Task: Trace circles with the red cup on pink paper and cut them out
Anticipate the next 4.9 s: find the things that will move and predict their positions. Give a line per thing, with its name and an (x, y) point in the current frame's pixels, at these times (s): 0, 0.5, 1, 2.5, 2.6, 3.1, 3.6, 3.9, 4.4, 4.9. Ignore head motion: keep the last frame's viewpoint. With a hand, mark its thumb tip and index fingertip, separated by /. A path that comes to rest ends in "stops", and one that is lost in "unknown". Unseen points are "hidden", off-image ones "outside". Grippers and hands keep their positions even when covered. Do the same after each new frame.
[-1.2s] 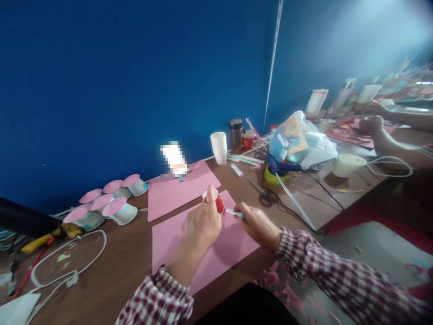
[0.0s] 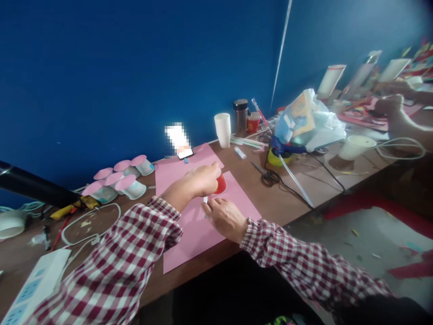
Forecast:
red paper cup: (220, 184) (220, 183) (220, 183) (220, 181) (220, 180) (173, 175) (146, 241) (160, 226) (160, 226) (154, 223)
white marker pen with blue end: (206, 202) (207, 205) (212, 207) (253, 174) (255, 174) (252, 175) (217, 208) (222, 211) (229, 199) (186, 199)
left hand: (212, 180)/(216, 174) (211, 182)/(217, 175) (212, 185)/(217, 176) (222, 177)/(220, 167) (224, 180)/(217, 160) (173, 179)/(155, 162) (160, 259)/(134, 239) (182, 253)/(144, 236) (197, 244)/(164, 228) (193, 263)/(185, 247)
right hand: (206, 209)/(205, 210) (208, 208)/(207, 208) (211, 208)/(210, 207) (255, 180)/(251, 174) (257, 180)/(253, 175) (255, 182)/(251, 176) (227, 219)/(213, 218) (234, 224)/(218, 220) (235, 214)/(225, 208) (196, 229)/(191, 208)

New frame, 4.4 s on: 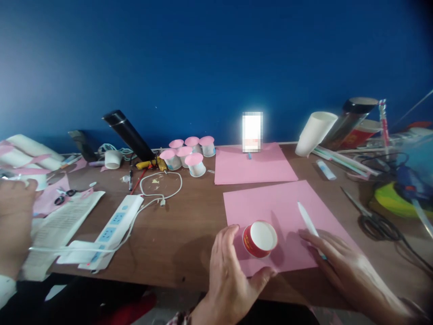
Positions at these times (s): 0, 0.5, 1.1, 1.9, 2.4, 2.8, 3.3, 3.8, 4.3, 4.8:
red paper cup: (259, 238) (249, 232) (231, 225) (231, 224) (236, 222) (239, 221) (237, 222) (238, 223) (239, 224) (235, 226)
white marker pen with blue end: (311, 228) (262, 206) (262, 206) (262, 206) (262, 206) (262, 206) (262, 206) (262, 206) (262, 206) (306, 195)
left hand: (266, 267)/(234, 229) (253, 283)/(244, 257) (246, 274)/(239, 253) (243, 271)/(239, 254) (240, 275)/(243, 263) (250, 273)/(254, 265) (249, 272)/(252, 268) (251, 274)/(254, 262) (263, 269)/(257, 238) (268, 266)/(257, 233)
right hand: (314, 250)/(300, 235) (266, 247)/(265, 220) (252, 241)/(253, 214) (250, 239)/(252, 213) (248, 238)/(252, 212) (250, 237)/(252, 212) (250, 236)/(252, 212) (249, 236)/(251, 212) (252, 232)/(251, 212) (302, 209)/(292, 195)

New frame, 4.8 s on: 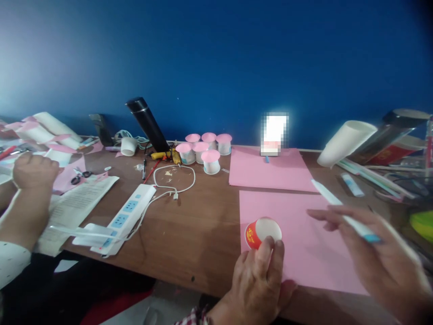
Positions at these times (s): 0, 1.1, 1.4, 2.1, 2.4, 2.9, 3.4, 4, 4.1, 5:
red paper cup: (262, 234) (265, 236) (265, 236) (264, 236) (263, 236) (264, 232) (272, 236) (274, 240) (278, 246) (270, 259)
white marker pen with blue end: (346, 211) (241, 204) (240, 206) (248, 202) (261, 200) (285, 210) (304, 229) (324, 271) (327, 288) (233, 258)
left hand: (286, 280)/(277, 243) (281, 272)/(283, 247) (283, 272)/(283, 247) (280, 271)/(282, 247) (279, 268)/(279, 246) (264, 256)/(278, 239) (267, 246)/(283, 234) (270, 247)/(281, 234) (274, 248)/(282, 239) (282, 249)/(275, 244)
right hand: (340, 227)/(326, 208) (237, 199)/(246, 206) (236, 201)/(245, 207) (246, 196)/(251, 203) (260, 194)/(263, 201) (287, 209)/(283, 211) (309, 228)/(301, 228) (327, 275)/(317, 266) (330, 297)/(318, 283) (234, 268)/(231, 258)

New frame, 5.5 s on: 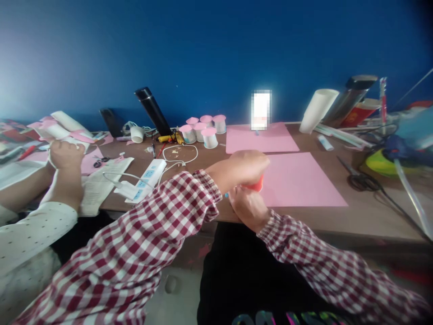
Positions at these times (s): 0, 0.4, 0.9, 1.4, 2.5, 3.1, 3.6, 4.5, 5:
red paper cup: (256, 182) (257, 182) (256, 183) (258, 182) (262, 179) (262, 176) (248, 155) (248, 168) (257, 170)
white marker pen with blue end: (228, 194) (228, 194) (228, 196) (237, 200) (280, 194) (302, 164) (316, 150) (300, 173) (317, 167)
left hand: (251, 181)/(255, 179) (254, 181)/(255, 178) (253, 179)/(255, 179) (257, 176)/(257, 177) (264, 171)/(257, 176) (261, 170)/(260, 174) (241, 163)/(247, 156) (238, 180)/(250, 172) (246, 181)/(261, 173)
right hand: (232, 191)/(232, 192) (233, 192)/(233, 193) (234, 194)/(234, 194) (238, 204)/(236, 204) (280, 195)/(271, 193) (310, 163)/(299, 161) (319, 154)/(309, 149) (308, 185)/(291, 177) (314, 180)/(305, 170)

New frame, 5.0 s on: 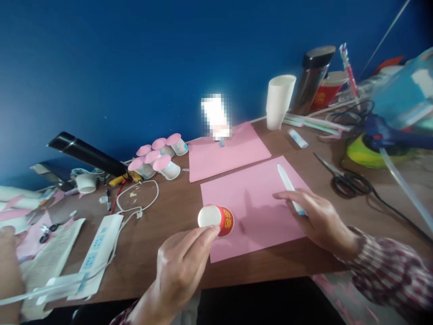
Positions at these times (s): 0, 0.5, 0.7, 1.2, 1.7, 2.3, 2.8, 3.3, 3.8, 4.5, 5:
white marker pen with blue end: (291, 190) (297, 186) (297, 186) (295, 187) (294, 193) (235, 164) (174, 196) (205, 188) (202, 190) stops
left hand: (205, 240)/(218, 229) (210, 240)/(223, 228) (209, 241)/(223, 229) (214, 240)/(224, 227) (217, 242)/(225, 222) (232, 241)/(225, 220) (223, 239)/(224, 219) (224, 238)/(225, 219) stops
right hand: (292, 207)/(278, 197) (296, 203)/(283, 194) (295, 203)/(283, 193) (293, 204)/(281, 194) (292, 204)/(283, 188) (232, 164)/(233, 168) (172, 193)/(176, 197) (209, 183)/(205, 183) (205, 185)/(203, 186) stops

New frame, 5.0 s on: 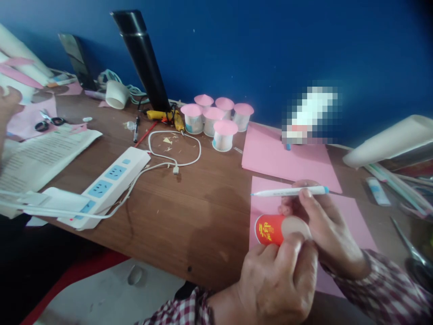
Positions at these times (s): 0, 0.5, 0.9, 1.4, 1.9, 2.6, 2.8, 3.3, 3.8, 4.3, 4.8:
red paper cup: (281, 231) (280, 231) (280, 232) (281, 233) (281, 233) (283, 231) (287, 230) (298, 235) (301, 239) stops
white marker pen with blue end: (291, 191) (289, 192) (280, 189) (270, 193) (272, 194) (300, 199) (311, 203) (328, 226) (349, 234) (328, 226) (326, 224)
left hand: (304, 263)/(314, 241) (301, 260)/(309, 237) (298, 255)/(305, 232) (298, 257)/(299, 231) (297, 256)/(297, 231) (288, 259)/(305, 235) (287, 261)/(304, 235) (291, 262)/(309, 238) (295, 264)/(308, 237) (294, 262)/(307, 235) (297, 260)/(307, 235)
right hand: (303, 191)/(295, 188) (302, 190)/(296, 188) (282, 182)/(278, 187) (269, 187)/(269, 195) (271, 188)/(273, 197) (301, 196)/(301, 202) (311, 202)/(313, 209) (326, 224)/(328, 230) (352, 238)/(343, 232) (328, 230)/(325, 227) (323, 228)/(321, 228)

